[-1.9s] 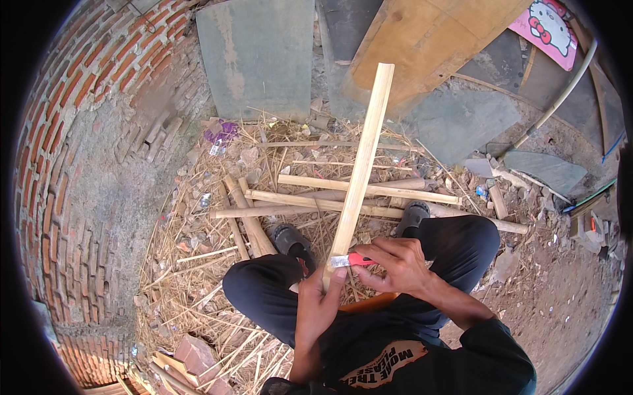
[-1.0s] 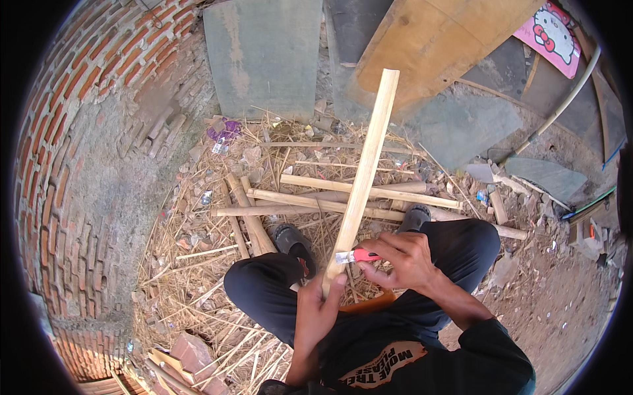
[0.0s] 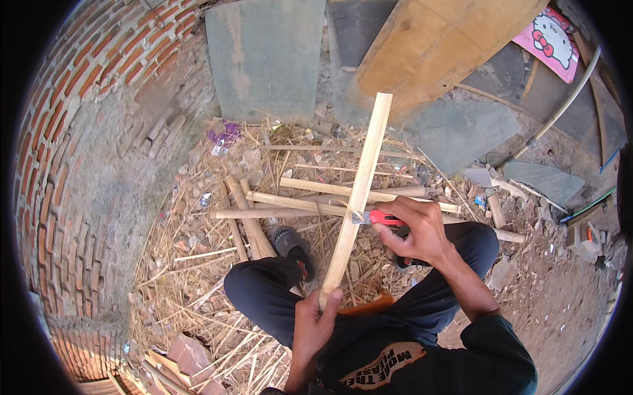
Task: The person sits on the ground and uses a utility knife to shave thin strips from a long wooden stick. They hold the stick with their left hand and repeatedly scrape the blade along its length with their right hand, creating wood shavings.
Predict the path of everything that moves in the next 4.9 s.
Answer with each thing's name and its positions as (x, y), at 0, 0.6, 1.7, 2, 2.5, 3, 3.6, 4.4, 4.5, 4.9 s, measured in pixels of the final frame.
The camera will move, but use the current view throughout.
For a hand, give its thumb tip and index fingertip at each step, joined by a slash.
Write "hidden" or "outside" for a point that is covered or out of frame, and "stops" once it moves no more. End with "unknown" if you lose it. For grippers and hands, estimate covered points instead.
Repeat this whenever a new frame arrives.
long flat bamboo strip: (359, 198) (353, 213) (347, 212) (371, 206) (380, 210) (375, 169) (376, 166) (386, 169) (387, 169) (393, 158)
red utility knife: (381, 217) (392, 165) (401, 179) (403, 181) (413, 173) (372, 246) (369, 244) (371, 255) stops
left hand: (336, 289)/(334, 307) (333, 301)/(332, 316) (320, 283)/(325, 307) (334, 275)/(344, 299) (340, 292)/(349, 291) (336, 274)/(344, 269) (343, 272)/(345, 271) (349, 274)/(348, 271) (349, 275)/(349, 271) (350, 281)/(350, 278)
right hand: (378, 229)/(378, 213) (389, 173)/(389, 160) (383, 180)/(378, 168) (378, 191)/(369, 185) (391, 178)/(387, 175) (370, 255)/(371, 236) (371, 248)/(372, 229) (371, 264)/(371, 246) stops

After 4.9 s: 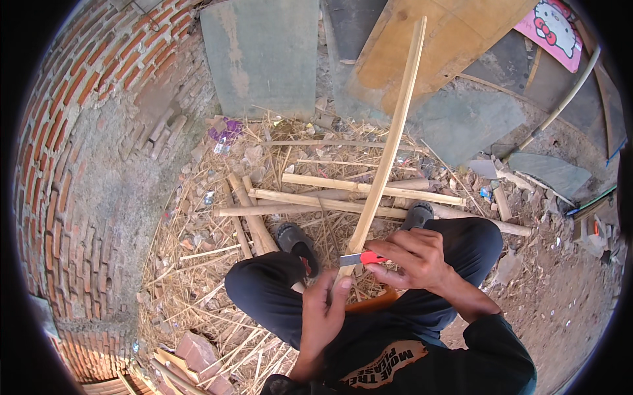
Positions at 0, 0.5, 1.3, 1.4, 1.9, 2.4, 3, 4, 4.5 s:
long flat bamboo strip: (391, 153) (383, 149) (340, 156) (342, 156) (355, 153) (373, 149) (371, 154) (393, 213) (382, 170)
red utility knife: (371, 258) (376, 243) (376, 230) (377, 230) (375, 244) (368, 253) (369, 249) (465, 118) (373, 256)
left hand: (347, 280)/(348, 276) (341, 272)/(349, 274) (318, 265)/(329, 269) (320, 266)/(330, 269) (326, 268)/(335, 271) (336, 273)/(341, 274) (338, 276)/(340, 278) (342, 310)/(339, 315) (341, 282)/(340, 283)
right hand: (371, 263)/(371, 245) (383, 251)/(370, 232) (389, 244)/(367, 214) (389, 244)/(367, 214) (380, 253)/(367, 230) (365, 264)/(364, 240) (374, 251)/(373, 228) (456, 119)/(457, 115) (370, 266)/(371, 246)

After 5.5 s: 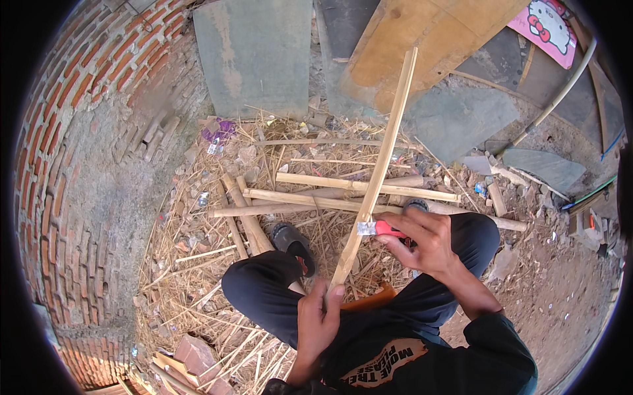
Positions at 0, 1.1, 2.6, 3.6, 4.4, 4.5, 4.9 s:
long flat bamboo strip: (380, 173) (363, 185) (382, 200) (373, 170) (374, 199) (373, 194) (381, 190)
red utility knife: (386, 228) (411, 189) (420, 175) (371, 245) (418, 177) (413, 179) (394, 217)
left hand: (341, 287)/(338, 291) (333, 290)/(331, 294) (344, 296)/(339, 301) (339, 279)/(334, 286) (339, 299)/(334, 305) (338, 293)/(337, 299) (344, 277)/(344, 285)
right hand: (381, 236)/(384, 215) (402, 195)/(405, 180) (411, 180)/(415, 166) (366, 256)/(368, 235) (409, 181)/(413, 168) (405, 184)/(409, 171) (372, 226)/(377, 219)

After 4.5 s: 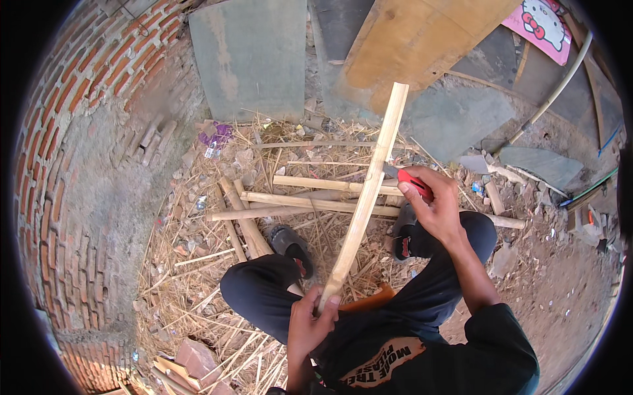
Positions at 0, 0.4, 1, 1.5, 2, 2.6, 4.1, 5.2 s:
long flat bamboo strip: (369, 196) (376, 191) (370, 169) (369, 169) (380, 197) (372, 167) (367, 168) (361, 176)
red utility knife: (408, 180) (390, 218) (371, 253) (365, 254) (414, 185) (366, 255) (365, 251) (372, 226)
left hand: (335, 295)/(335, 300) (341, 279)/(342, 286) (337, 262)/(344, 267) (337, 264)/(345, 268) (340, 283)/(346, 294) (347, 267)/(345, 272) (343, 270)/(341, 274) (339, 276)/(334, 282)
right hand: (400, 185)/(404, 172) (368, 227)/(373, 220) (364, 264)/(366, 244) (359, 265)/(362, 245) (405, 192)/(410, 177) (359, 267)/(363, 247) (361, 261)/(364, 244) (367, 236)/(370, 216)

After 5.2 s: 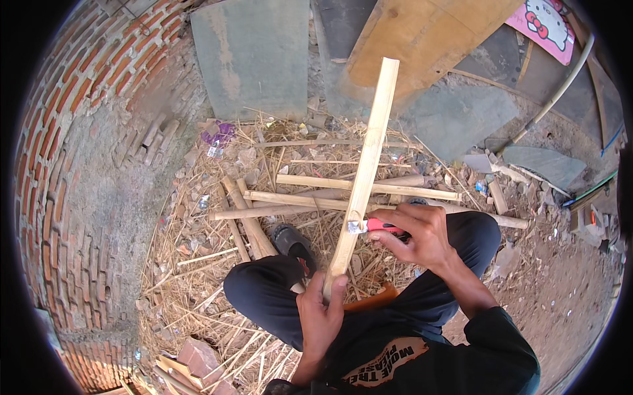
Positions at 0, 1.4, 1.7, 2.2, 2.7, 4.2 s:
long flat bamboo strip: (366, 176) (362, 199) (374, 206) (373, 183) (378, 173) (366, 209)
red utility knife: (377, 226) (426, 161) (419, 165) (403, 203) (373, 249) (404, 177)
left hand: (343, 277)/(338, 282) (333, 284)/(336, 294) (344, 285)/(346, 283) (351, 271)/(356, 269) (352, 265)/(357, 262) (347, 294)/(348, 300)
right hand: (372, 236)/(375, 216) (406, 166)/(396, 166) (387, 182)/(385, 178) (392, 222)/(391, 199) (373, 260)/(369, 237) (401, 187)/(404, 169)

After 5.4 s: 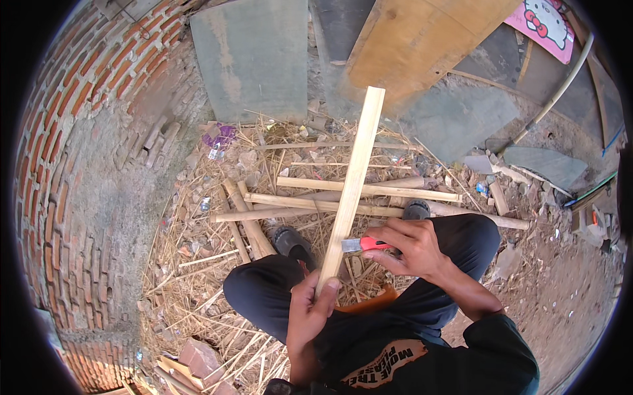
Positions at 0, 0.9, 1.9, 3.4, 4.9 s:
long flat bamboo strip: (352, 195) (358, 194) (343, 228) (354, 180) (361, 185)
red utility knife: (372, 244) (382, 211) (436, 124) (356, 260) (362, 258)
left hand: (334, 279)/(339, 284) (342, 283)/(343, 285) (323, 307)/(325, 314) (337, 274)/(344, 267) (340, 271)/(346, 266)
right hand: (366, 255)/(370, 235) (375, 223)/(380, 205) (427, 124)/(433, 123) (356, 271)/(355, 249) (358, 268)/(361, 250)

